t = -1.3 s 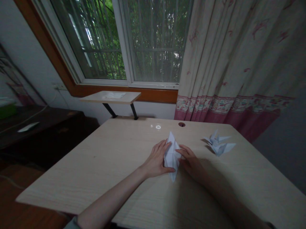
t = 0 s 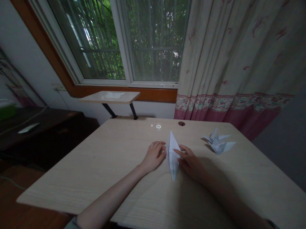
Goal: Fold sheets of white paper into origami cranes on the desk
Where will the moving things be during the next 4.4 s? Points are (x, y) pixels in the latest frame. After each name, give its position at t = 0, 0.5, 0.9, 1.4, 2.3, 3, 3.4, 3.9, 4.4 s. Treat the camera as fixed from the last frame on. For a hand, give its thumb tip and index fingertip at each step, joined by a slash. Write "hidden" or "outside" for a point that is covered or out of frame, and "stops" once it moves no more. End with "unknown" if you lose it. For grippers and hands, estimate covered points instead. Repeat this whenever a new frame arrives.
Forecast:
left hand: (165, 152)/(166, 152) (169, 156)/(170, 153) (168, 156)/(170, 151) (165, 157)/(166, 145) (166, 156)/(169, 158) (169, 157)/(170, 159) (168, 156)/(170, 157) (173, 167)/(170, 159) (174, 177)/(171, 159)
right hand: (180, 159)/(173, 151) (180, 159)/(172, 152) (180, 159)/(174, 153) (181, 159)/(179, 143) (183, 156)/(178, 156) stops

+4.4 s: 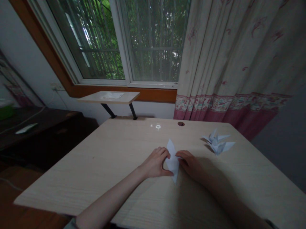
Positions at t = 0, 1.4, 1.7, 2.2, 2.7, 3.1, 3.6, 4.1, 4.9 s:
left hand: (173, 177)/(170, 160) (163, 164)/(170, 155) (164, 163)/(170, 155) (166, 157)/(169, 155) (167, 157)/(168, 150) (167, 160)/(169, 159) (169, 161)/(169, 158) (171, 179)/(169, 162) (161, 166)/(169, 160)
right hand: (182, 160)/(176, 157) (173, 184)/(172, 158) (175, 185)/(173, 157) (178, 161)/(175, 155) (181, 156)/(178, 148) (181, 158)/(174, 152) (179, 163)/(171, 155) (178, 162)/(173, 154) (181, 160)/(175, 153)

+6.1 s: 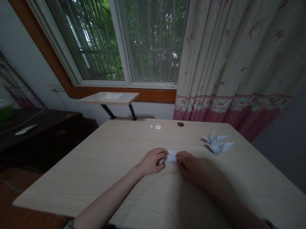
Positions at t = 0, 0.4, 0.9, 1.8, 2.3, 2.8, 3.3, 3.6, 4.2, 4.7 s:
left hand: (162, 164)/(166, 163) (165, 164)/(166, 164) (168, 162)/(166, 163) (163, 164)/(168, 161) (160, 164)/(168, 161) (164, 163)/(171, 161) (169, 164)/(171, 161) (168, 162)/(170, 159) (165, 158)/(168, 158) (166, 159)/(168, 156)

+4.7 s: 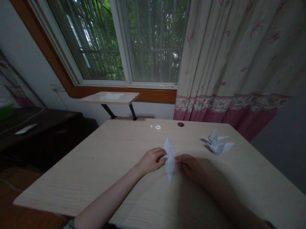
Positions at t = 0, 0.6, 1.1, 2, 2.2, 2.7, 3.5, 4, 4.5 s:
left hand: (166, 159)/(169, 155) (165, 160)/(171, 160) (164, 158)/(170, 160) (169, 163)/(172, 161) (169, 163)/(172, 162) (168, 164)/(172, 161) (164, 164)/(173, 165) (169, 167)/(173, 166) (170, 165)/(173, 165)
right hand: (184, 163)/(177, 161) (184, 163)/(174, 159) (181, 162)/(174, 160) (179, 163)/(176, 163) (179, 162)/(176, 162) (180, 160)/(176, 159) (183, 162)/(175, 161) (182, 164)/(173, 162) (178, 164)/(173, 162)

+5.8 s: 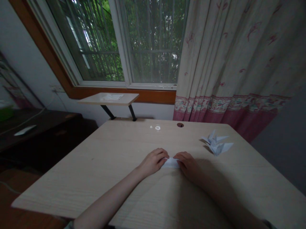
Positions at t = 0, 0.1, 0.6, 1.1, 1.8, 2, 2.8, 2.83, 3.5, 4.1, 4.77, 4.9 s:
left hand: (167, 159)/(170, 159) (168, 161)/(170, 159) (169, 162)/(169, 158) (169, 162)/(169, 158) (168, 161)/(171, 157) (167, 160)/(170, 159) (170, 167)/(170, 164) stops

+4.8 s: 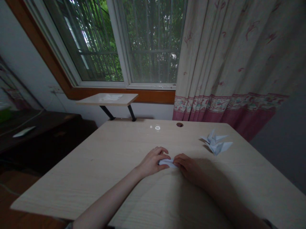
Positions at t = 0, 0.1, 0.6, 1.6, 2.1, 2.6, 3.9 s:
left hand: (169, 168)/(171, 160) (169, 167)/(171, 161) (169, 168)/(170, 159) (170, 168)/(168, 157) (170, 167)/(169, 154) (169, 166)/(169, 157) (164, 163)/(168, 158)
right hand: (179, 164)/(173, 166) (181, 165)/(173, 167) (183, 164)/(173, 162) (178, 161)/(173, 162) (180, 162)/(171, 159) stops

